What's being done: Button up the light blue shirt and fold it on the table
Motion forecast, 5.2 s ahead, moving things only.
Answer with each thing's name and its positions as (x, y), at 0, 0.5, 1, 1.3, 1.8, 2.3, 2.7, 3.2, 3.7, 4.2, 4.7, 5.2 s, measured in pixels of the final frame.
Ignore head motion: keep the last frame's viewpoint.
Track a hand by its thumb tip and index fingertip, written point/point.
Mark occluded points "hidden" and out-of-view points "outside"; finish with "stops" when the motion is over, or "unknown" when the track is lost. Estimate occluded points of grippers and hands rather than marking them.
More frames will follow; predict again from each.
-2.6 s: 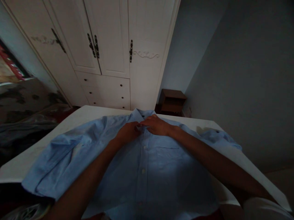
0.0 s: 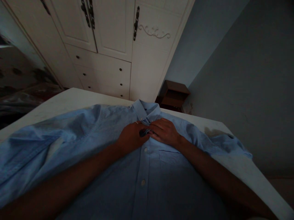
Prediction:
left hand: (148, 134)/(150, 131) (145, 130)/(150, 131) (145, 128)/(149, 131) (145, 128)/(148, 131) (145, 127)/(147, 133) (146, 127)/(148, 131) (146, 126)/(147, 131) (145, 125)/(147, 130) (146, 126)/(147, 130) (146, 124)/(145, 129) (146, 122)/(146, 127) (144, 125)/(147, 118)

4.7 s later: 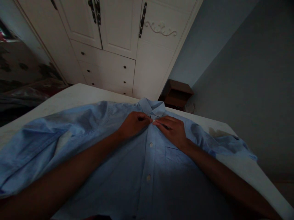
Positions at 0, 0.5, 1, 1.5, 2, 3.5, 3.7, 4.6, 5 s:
left hand: (151, 120)/(151, 124) (149, 123)/(153, 115) (150, 125)/(154, 121) (136, 116)/(138, 106) (124, 120)/(123, 109) (148, 117)/(151, 117) (149, 115)/(148, 115) (154, 113)/(153, 114) (154, 113)/(153, 117)
right hand: (155, 124)/(153, 123) (152, 129)/(154, 124) (158, 128)/(158, 119) (186, 143)/(185, 128) (192, 146)/(188, 132) (161, 118)/(152, 113) (159, 118)/(154, 117) (155, 118)/(155, 118) (156, 120)/(156, 121)

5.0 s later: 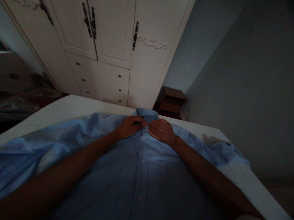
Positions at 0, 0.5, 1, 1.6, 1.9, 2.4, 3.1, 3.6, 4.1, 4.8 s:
left hand: (147, 124)/(146, 127) (147, 122)/(148, 126) (145, 124)/(148, 124) (141, 130)/(144, 129) (142, 125)/(140, 126) (142, 126)/(141, 127) (144, 123)/(145, 125) (142, 124)/(146, 126) (145, 124)/(146, 127) (142, 127)/(145, 126)

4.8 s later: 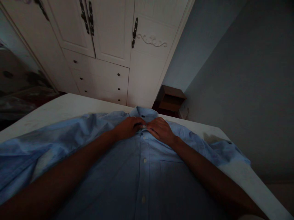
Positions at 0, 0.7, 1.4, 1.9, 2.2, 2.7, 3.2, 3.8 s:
left hand: (143, 126)/(146, 126) (144, 125)/(145, 127) (145, 132)/(145, 129) (145, 130)/(146, 127) (148, 128)/(147, 125) (144, 127)/(146, 125) stops
right hand: (147, 129)/(146, 130) (146, 129)/(146, 129) (148, 130)/(147, 132) (149, 130)/(148, 131) (148, 128)/(151, 127) (148, 128)/(152, 127) (149, 127)/(151, 126) (149, 128)/(150, 127)

